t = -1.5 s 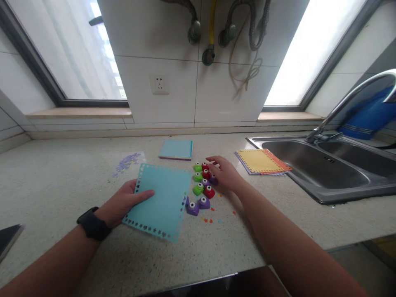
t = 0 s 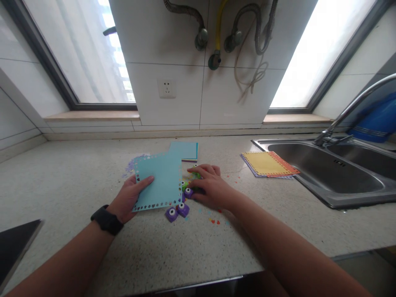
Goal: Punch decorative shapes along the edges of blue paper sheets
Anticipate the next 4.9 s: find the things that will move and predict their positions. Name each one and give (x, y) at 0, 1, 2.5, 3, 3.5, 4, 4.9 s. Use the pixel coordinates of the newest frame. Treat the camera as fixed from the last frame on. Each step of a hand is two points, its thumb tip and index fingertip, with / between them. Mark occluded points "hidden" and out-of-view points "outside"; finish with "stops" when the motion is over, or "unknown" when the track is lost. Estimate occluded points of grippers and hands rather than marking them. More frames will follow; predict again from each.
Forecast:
light blue paper sheet with punched edges: (158, 181) (176, 197) stops
purple craft punch: hidden (212, 162) (209, 174) (205, 179) (203, 182) stops
left hand: (156, 180)/(156, 175) (171, 192)/(168, 189) stops
right hand: (191, 198)/(188, 189) (217, 163)/(221, 162) (207, 180)/(204, 171) (204, 182)/(202, 181) (202, 184)/(207, 188) stops

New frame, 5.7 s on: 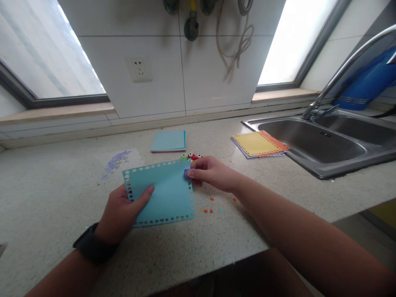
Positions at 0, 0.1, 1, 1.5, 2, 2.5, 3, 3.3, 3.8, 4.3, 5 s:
light blue paper sheet with punched edges: (160, 193) (160, 193) (162, 194) (164, 207) (166, 209) (168, 210) (163, 199) (159, 194) (160, 196) (160, 197) (164, 190)
purple craft punch: (188, 173) (188, 173) (196, 179) (200, 195) (203, 200) (197, 194) (200, 166) (197, 180) (195, 189) (198, 194) (198, 194)
left hand: (155, 188)/(152, 184) (154, 188)/(152, 184) (155, 195)/(155, 189) (157, 203)/(161, 198) (157, 206)/(163, 199) (156, 197)/(158, 192) (153, 187)/(149, 179) (150, 183)/(146, 175) (151, 184)/(147, 171) (152, 186)/(148, 172) (150, 184)/(150, 172)
right hand: (185, 174)/(193, 181) (185, 175)/(193, 181) (191, 191)/(199, 179) (201, 208)/(201, 196) (203, 211)/(202, 202) (199, 209)/(200, 196) (197, 169)/(196, 169) (197, 187)/(195, 184) (195, 193)/(201, 194) (193, 183)/(195, 187) (189, 174)/(198, 182)

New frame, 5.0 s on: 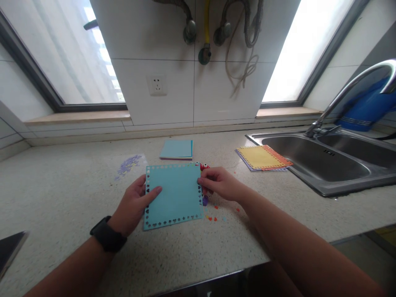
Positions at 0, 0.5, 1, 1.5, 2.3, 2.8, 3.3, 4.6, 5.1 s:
light blue paper sheet with punched edges: (173, 195) (175, 185) stops
right hand: (197, 181)/(205, 189) (199, 175)/(206, 183) (203, 169)/(206, 178) (203, 171)/(207, 180) (202, 175)/(207, 183) (202, 176)/(206, 184) (202, 176)/(206, 184) (204, 180)/(205, 186) (204, 182)/(205, 187)

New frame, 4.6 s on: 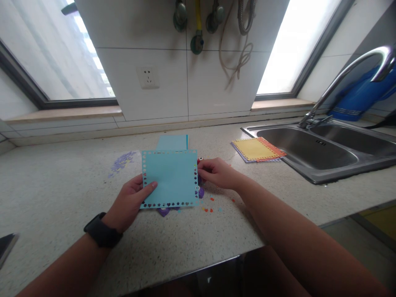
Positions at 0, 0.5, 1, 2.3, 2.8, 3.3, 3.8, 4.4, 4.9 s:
light blue paper sheet with punched edges: (170, 178) (169, 179) (169, 179) (170, 179) (170, 179) (170, 179) (162, 172) (155, 166) (161, 171)
left hand: (158, 183)/(160, 175) (158, 183)/(160, 175) (159, 183)/(160, 175) (159, 183)/(161, 175) (159, 183)/(161, 175) (159, 183)/(161, 175) (154, 178)/(154, 173) (147, 174)/(144, 173) (152, 176)/(152, 169)
right hand: (199, 173)/(201, 179) (199, 175)/(201, 180) (199, 175)/(200, 180) (199, 175)/(200, 180) (199, 175)/(199, 180) (199, 175)/(198, 180) (199, 165)/(199, 170) (200, 162)/(192, 160) (198, 170)/(196, 172)

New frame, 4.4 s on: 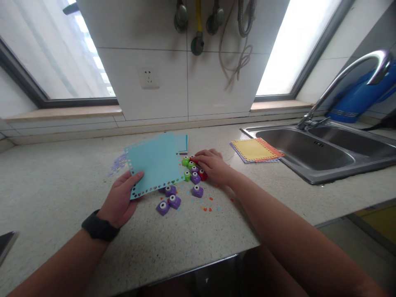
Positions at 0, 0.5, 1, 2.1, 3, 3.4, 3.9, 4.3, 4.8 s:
light blue paper sheet with punched edges: (155, 165) (161, 170) (163, 173) (165, 173) (166, 178) (167, 179) (168, 180) stops
green craft punch: (192, 166) (192, 166) (193, 170) (202, 152) (208, 152) (207, 154) (204, 157) (201, 163) (200, 162)
red craft punch: (202, 175) (203, 182) stops
left hand: (147, 174)/(144, 172) (152, 176)/(152, 169) (154, 177)/(154, 170) (154, 177)/(156, 170) (155, 180)/(154, 178) (157, 181)/(154, 179) (158, 182)/(156, 180) (159, 183)/(158, 177) (158, 183)/(159, 177)
right hand: (199, 162)/(191, 160) (198, 169)/(196, 172) (198, 172)/(189, 169) (198, 159)/(198, 150) (205, 163)/(204, 147) (202, 164)/(200, 149) (200, 165)/(198, 156) (199, 164)/(198, 165) (198, 164)/(197, 166)

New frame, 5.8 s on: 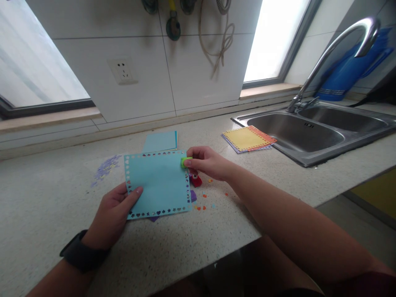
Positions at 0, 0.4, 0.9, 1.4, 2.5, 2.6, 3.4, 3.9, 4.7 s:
light blue paper sheet with punched edges: (158, 184) (158, 184) (162, 192) (161, 195) (160, 194) stops
green craft punch: (186, 163) (186, 163) (186, 164) (185, 168) (183, 166) (183, 167) stops
right hand: (183, 164)/(190, 165) (183, 164)/(191, 165) (183, 165)/(189, 166) (182, 168)/(190, 169) (180, 165)/(186, 170) stops

